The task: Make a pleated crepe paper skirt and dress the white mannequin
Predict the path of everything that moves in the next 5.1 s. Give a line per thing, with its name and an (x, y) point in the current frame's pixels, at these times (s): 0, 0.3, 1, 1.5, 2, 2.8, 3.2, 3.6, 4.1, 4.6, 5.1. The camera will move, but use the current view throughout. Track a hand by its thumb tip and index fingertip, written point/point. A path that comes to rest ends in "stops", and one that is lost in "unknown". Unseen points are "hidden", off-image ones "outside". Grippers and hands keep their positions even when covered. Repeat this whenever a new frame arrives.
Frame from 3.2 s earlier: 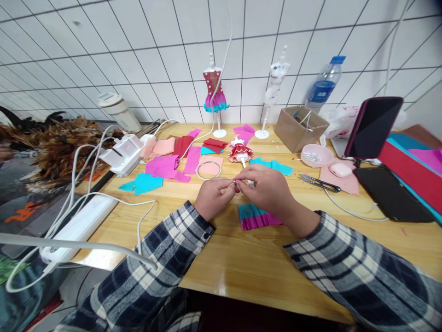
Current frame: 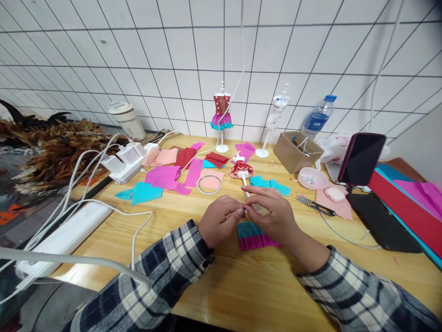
blue and magenta pleated paper skirt: (256, 237) (256, 237) (270, 240) (278, 249) (280, 253) (288, 248) (277, 244) (269, 242) (269, 244) (264, 244) (261, 245)
left hand: (245, 209)/(247, 220) (234, 197)/(237, 193) (249, 228)/(238, 232) (247, 221)/(233, 227) (256, 240)/(238, 236) (268, 228)/(267, 223) (261, 226)/(258, 228) (260, 225)/(258, 223) (266, 230)/(263, 231) (262, 225)/(263, 224) (261, 224)/(258, 227)
right hand: (246, 205)/(244, 209) (251, 216)/(249, 219) (260, 223)/(259, 226) (270, 234)/(270, 236) (293, 247)/(293, 247) (274, 231)/(275, 236) (269, 226)/(267, 229) (268, 224)/(265, 224) (268, 221)/(265, 222) (271, 224)/(262, 222) (269, 228)/(260, 224)

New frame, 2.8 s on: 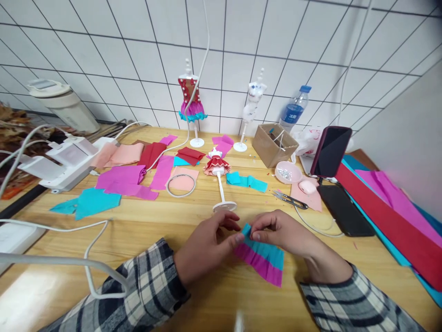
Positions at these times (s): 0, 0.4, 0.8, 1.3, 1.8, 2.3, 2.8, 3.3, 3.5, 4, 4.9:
blue and magenta pleated paper skirt: (262, 255) (249, 255) (241, 255) (240, 260) (235, 259) (231, 261) (242, 268) (236, 272) (239, 265) (237, 278) (242, 287)
left hand: (242, 236)/(241, 228) (234, 235)/(232, 235) (233, 233)/(232, 230) (238, 241)/(236, 240) (234, 234)/(238, 230) (233, 234)/(231, 236) (242, 254)/(235, 257) (238, 255)/(232, 250) (239, 250)/(231, 244) (237, 249)/(224, 233) (236, 263)/(228, 232)
right hand: (248, 237)/(250, 241) (242, 235)/(241, 236) (241, 232)/(238, 232) (241, 229)/(238, 230) (245, 232)/(234, 231) (242, 237)/(232, 234) (241, 239)/(233, 236) (241, 242)/(233, 236) (244, 231)/(235, 223) (245, 239)/(232, 230) (235, 255)/(234, 255)

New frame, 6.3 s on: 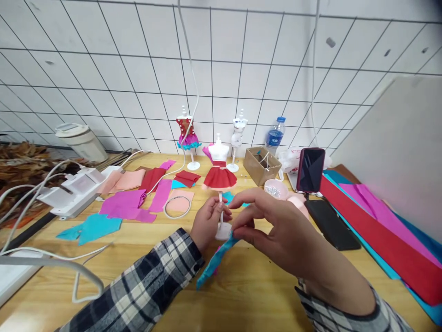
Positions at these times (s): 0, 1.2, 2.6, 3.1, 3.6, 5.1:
blue and magenta pleated paper skirt: (216, 259) (226, 259) (291, 196) (258, 220) (260, 204) (245, 322)
white mannequin with red skirt: hidden hidden (212, 205) (206, 201) (215, 212) (212, 216)
magenta crepe paper strip: (207, 152) (233, 184) (250, 172) (226, 203) (245, 183) (278, 204)
right hand: (237, 231)/(228, 215) (245, 214)/(241, 198) (287, 163)/(276, 170) (261, 211)/(244, 180) (267, 169)/(267, 166) (237, 301)/(227, 260)

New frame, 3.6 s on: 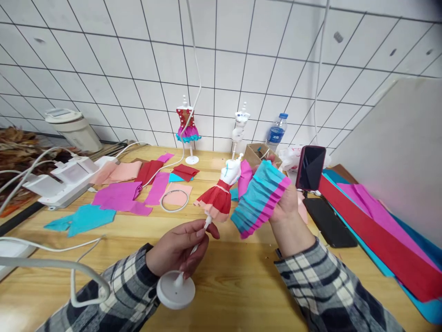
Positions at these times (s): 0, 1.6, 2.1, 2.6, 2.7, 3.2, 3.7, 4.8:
blue and magenta pleated paper skirt: (261, 198) (250, 316) (216, 243) (220, 240) (255, 241) (245, 200) (236, 256) (244, 228)
white mannequin with red skirt: (215, 204) (214, 207) (216, 202) (217, 198) (202, 189) (190, 186) (191, 183) (207, 194)
magenta crepe paper strip: (245, 177) (278, 200) stops
left hand: (204, 231)/(215, 238) (222, 237)/(219, 237) unknown
right hand: (270, 162)/(270, 159) (245, 292)/(233, 247) (231, 199)/(241, 194) (234, 209)/(238, 188) (253, 200)/(254, 178) (250, 195)/(237, 179) (232, 217)/(228, 213) (232, 245)/(228, 215)

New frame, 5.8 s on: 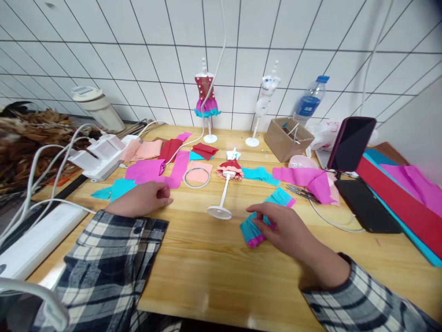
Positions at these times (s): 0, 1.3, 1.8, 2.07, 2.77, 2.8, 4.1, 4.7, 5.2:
thin white tape roll: (196, 177) (240, 193) (249, 205) (246, 204) (236, 211) (236, 212) (174, 165) (179, 177) (179, 177)
left hand: (169, 201)/(163, 201) (235, 214)/(242, 209) (245, 227)/(260, 217) (241, 228)/(260, 221) (238, 229)/(244, 230) (238, 229)/(243, 230) (183, 174)/(181, 174) (254, 228)/(249, 229) (247, 228)/(245, 233)
right hand: (257, 220)/(247, 213) (255, 222)/(258, 210) (256, 221)/(261, 209) (257, 222)/(263, 216) (255, 226)/(255, 227) (253, 226)/(254, 228) (262, 213)/(262, 219) (254, 225)/(256, 230) (252, 224)/(254, 228)

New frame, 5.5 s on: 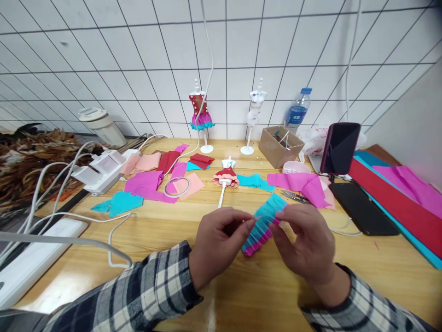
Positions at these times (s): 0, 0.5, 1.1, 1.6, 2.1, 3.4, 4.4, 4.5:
small white tape strip: (266, 219) (258, 207) (250, 218) (247, 220) (251, 220) (286, 133) hidden hidden
left hand: (254, 222)/(256, 224) (247, 225)/(259, 209) (250, 219)/(252, 218) (247, 220)/(249, 219) (252, 222)/(252, 221) (249, 221)/(249, 222) (251, 217)/(247, 219) (250, 217)/(247, 218)
right hand: (270, 224)/(273, 218) (263, 216)/(260, 211) (253, 217)/(249, 218) (253, 222)/(246, 218) (254, 218)/(249, 218) (293, 132)/(286, 124) (250, 215)/(250, 218) (252, 215)/(250, 218)

